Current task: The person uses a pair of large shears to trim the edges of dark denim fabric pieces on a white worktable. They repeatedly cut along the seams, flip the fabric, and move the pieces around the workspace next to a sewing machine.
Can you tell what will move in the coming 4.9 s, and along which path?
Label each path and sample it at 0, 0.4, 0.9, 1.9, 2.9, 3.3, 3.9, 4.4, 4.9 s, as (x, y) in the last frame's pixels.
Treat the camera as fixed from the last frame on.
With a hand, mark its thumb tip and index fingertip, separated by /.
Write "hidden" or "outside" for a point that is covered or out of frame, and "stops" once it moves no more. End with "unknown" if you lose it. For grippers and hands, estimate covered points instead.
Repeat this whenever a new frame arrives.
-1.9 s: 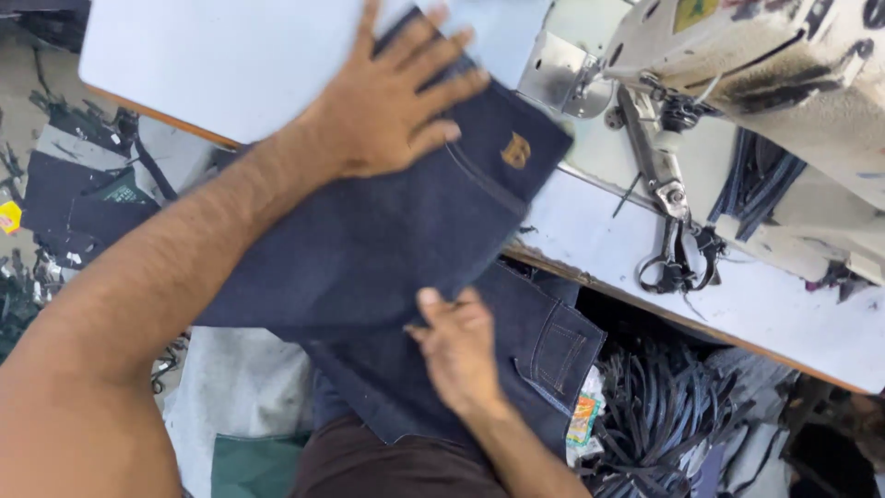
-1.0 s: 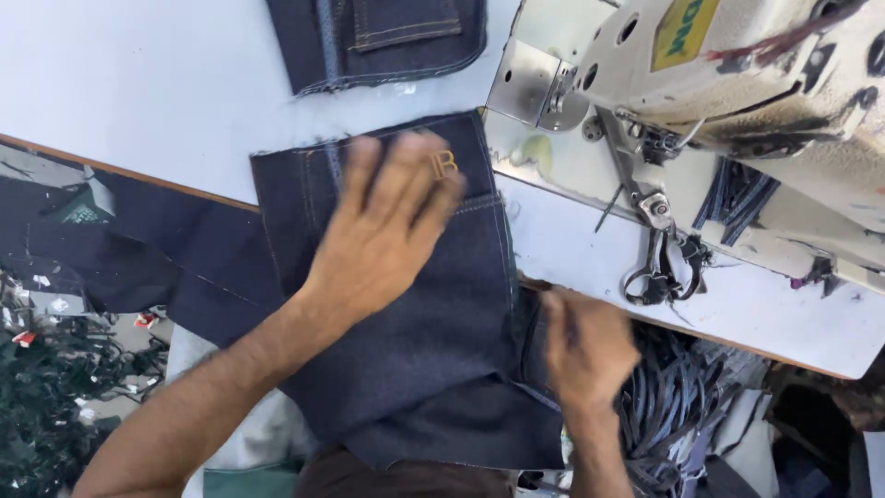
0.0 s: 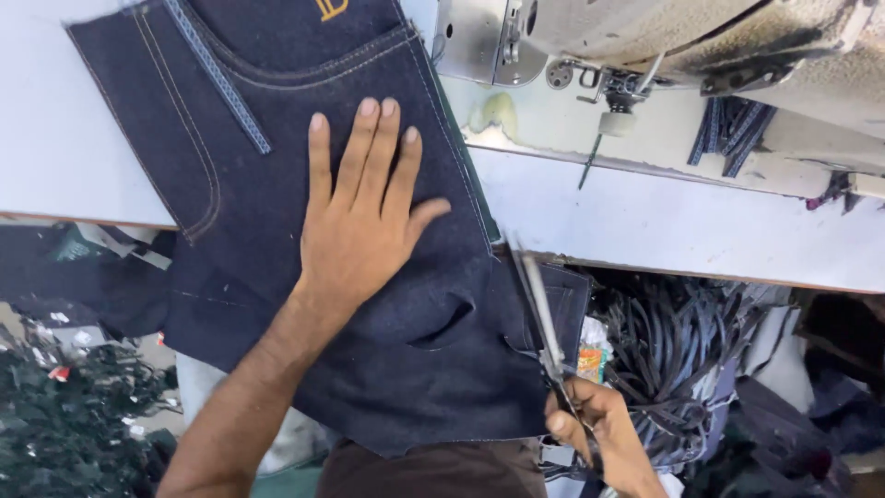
large metal shears: (550, 353) (514, 290) (514, 308) (492, 264) (487, 218) (499, 228) (486, 263) (495, 248) (528, 242)
denim panel with gold B logo: (346, 208) (333, 214) (326, 207) (320, 200) (325, 199) (321, 235) (346, 265) (340, 261) (123, 219)
left hand: (447, 208)/(403, 127) (473, 246)/(406, 131) (475, 257)/(411, 138) (465, 271)/(423, 173) (457, 266)/(431, 178) (450, 205)/(427, 129) (463, 212)/(462, 101) (459, 208)/(455, 99) (249, 125)/(255, 26)
right hand: (551, 410)/(559, 415) (494, 350)/(530, 341) (502, 362)/(523, 388) (469, 324)/(493, 351) (464, 280)/(482, 313) (488, 288)/(494, 319) (480, 318)/(471, 336) (485, 304)/(490, 335) (519, 301)/(519, 320)

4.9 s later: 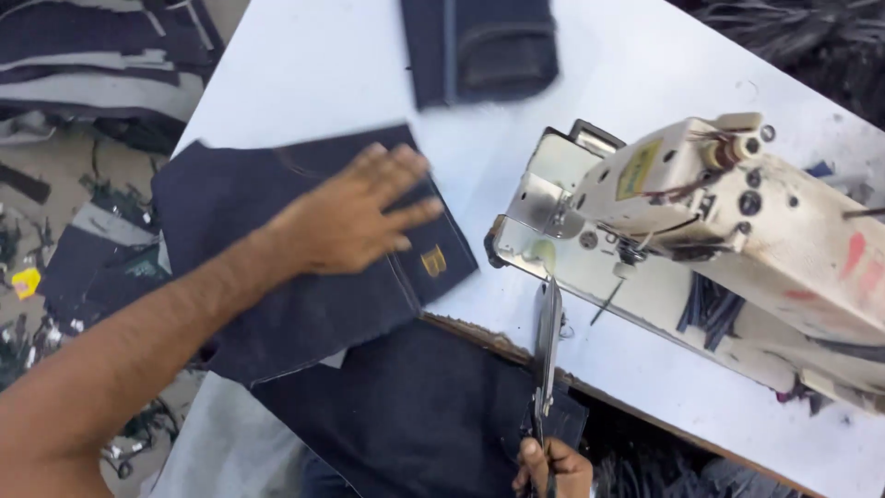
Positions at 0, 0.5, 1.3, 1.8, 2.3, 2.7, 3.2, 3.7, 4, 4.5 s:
large metal shears: (543, 387) (529, 421) (587, 392) (631, 334) stops
denim panel with gold B logo: (311, 270) (355, 336) (354, 325) (382, 330) (429, 454) (421, 444) (446, 457) stops
denim panel with coin pocket: (477, 48) (477, 48) (477, 48) (477, 48) (473, 129) (470, 199) (327, 339) (389, 392) (381, 326) (384, 282)
denim panel with gold B logo: hidden hidden hidden hidden hidden hidden (474, 142) (434, 153) (406, 139) hidden
left hand: (407, 239)/(435, 195) (420, 325)/(455, 250) (419, 321)/(462, 212) (442, 285)/(462, 217) unknown
right hand: (529, 439)/(525, 461) (540, 466)/(546, 490) (567, 428)/(577, 457) (467, 364)/(510, 335) outside outside/(514, 476) (437, 468)/(447, 427) (544, 413)/(554, 391) (455, 345)/(478, 298) (576, 374)/(591, 350)

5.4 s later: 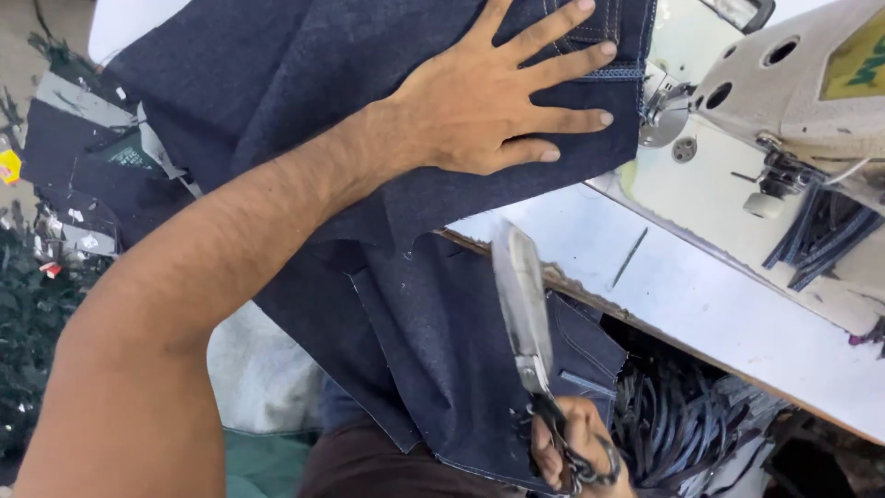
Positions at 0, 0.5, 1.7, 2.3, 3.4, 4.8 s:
large metal shears: (532, 367) (524, 351) (566, 331) (575, 307) (589, 290) (554, 337)
denim panel with coin pocket: (359, 111) (359, 108) (400, 184) (393, 189) (395, 151) (396, 139)
left hand: (554, 163)/(600, 124) (552, 166)/(597, 125) (499, 286)/(551, 271) (498, 289)/(549, 274) (481, 133)/(484, 31) (525, 268)/(552, 247)
right hand: (587, 421)/(546, 445) (537, 406)/(544, 436) (522, 381)/(513, 385) (526, 346)/(518, 366) (553, 341)/(526, 355) (534, 396)/(522, 396)

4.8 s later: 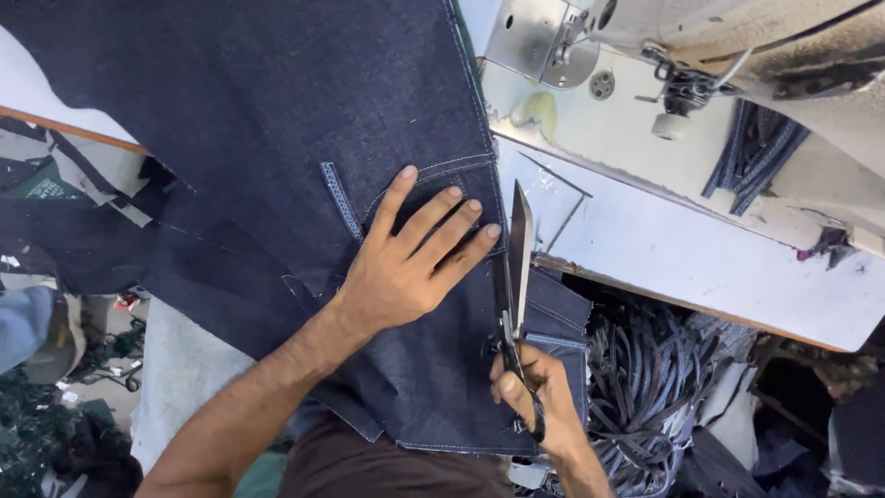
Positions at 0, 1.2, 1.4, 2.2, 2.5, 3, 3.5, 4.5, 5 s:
large metal shears: (512, 318) (493, 315) (492, 318) (479, 274) (464, 252) (467, 244) (462, 226) (686, 184) (686, 184)
denim panel with coin pocket: (304, 138) (289, 181) (290, 186) (292, 182) (283, 181) (304, 193) (299, 175) (359, 192) (427, 230)
left hand: (466, 254)/(489, 228) (451, 348)/(475, 320) (452, 347)/(474, 321) (444, 369)/(464, 341) (445, 372)/(466, 346) (381, 140)/outside (369, 157)/outside (424, 91)/outside (465, 48)/outside
right hand: (501, 381)/(495, 381) (486, 373)/(482, 376) (486, 369)/(493, 382) (484, 326)/(485, 339) (473, 308)/(469, 308) (479, 293)/(505, 325) (472, 279)/(488, 309) unknown

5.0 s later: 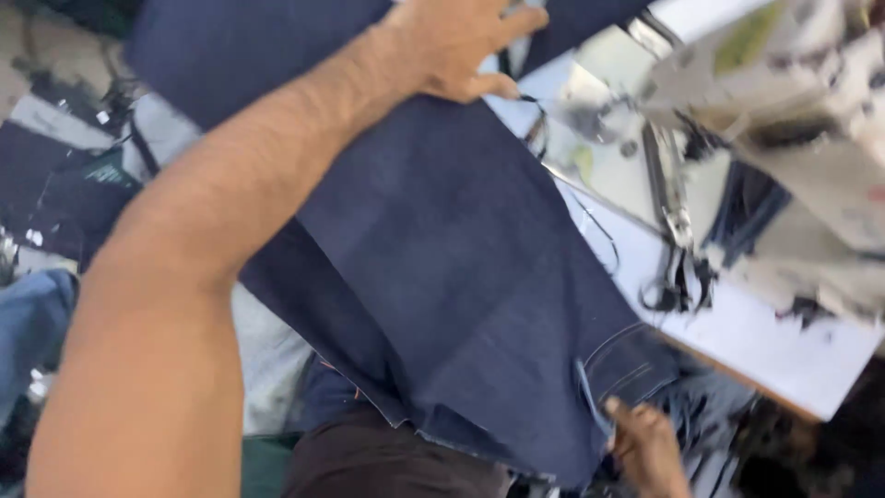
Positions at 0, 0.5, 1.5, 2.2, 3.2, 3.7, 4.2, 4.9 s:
large metal shears: (673, 221) (673, 221) (673, 221) (673, 221) (673, 221) (662, 231) (597, 370) (519, 347)
denim panel with coin pocket: (436, 263) (426, 280) (492, 357) stops
denim panel with gold B logo: (567, 28) (474, 76) (133, 254) (290, 292) (476, 173) (483, 169) (495, 144) (470, 136)
right hand: (611, 408)/(621, 434) (610, 403)/(615, 439) (451, 336)/(413, 294) (397, 292)/(398, 275) (544, 325)/(536, 327) (629, 298)/(674, 274) (570, 433)/(559, 457) (493, 417)/(500, 422)

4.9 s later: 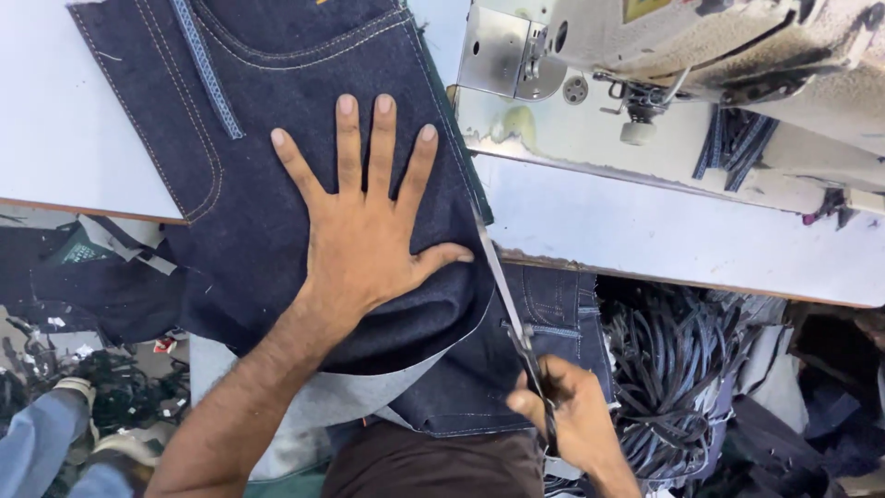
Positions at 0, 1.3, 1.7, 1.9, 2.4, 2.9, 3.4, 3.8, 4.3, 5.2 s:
large metal shears: (519, 332) (519, 341) (494, 274) (495, 277) (499, 303) (486, 223) (490, 211) (496, 199) (503, 287) (511, 238)
denim panel with gold B logo: (325, 194) (336, 192) (339, 189) (333, 191) (337, 194) (336, 201) (339, 196) (345, 195) (352, 242) (361, 245)
left hand: (471, 255)/(428, 128) (463, 275)/(431, 150) (465, 275)/(428, 155) (463, 273)/(430, 156) (456, 272)/(441, 167) (452, 273)/(441, 172) (458, 272)/(444, 173) (455, 268)/(442, 164) (481, 167)/(472, 57) (478, 190)/(471, 98)
right hand: (512, 399)/(523, 395) (504, 397)/(518, 400) (469, 333)/(488, 345) (472, 335)/(487, 359) (495, 366)/(496, 384) (470, 290)/(473, 307) (473, 268)/(482, 295) (473, 259)/(490, 292) (519, 340)/(492, 362) (500, 303)/(506, 331)

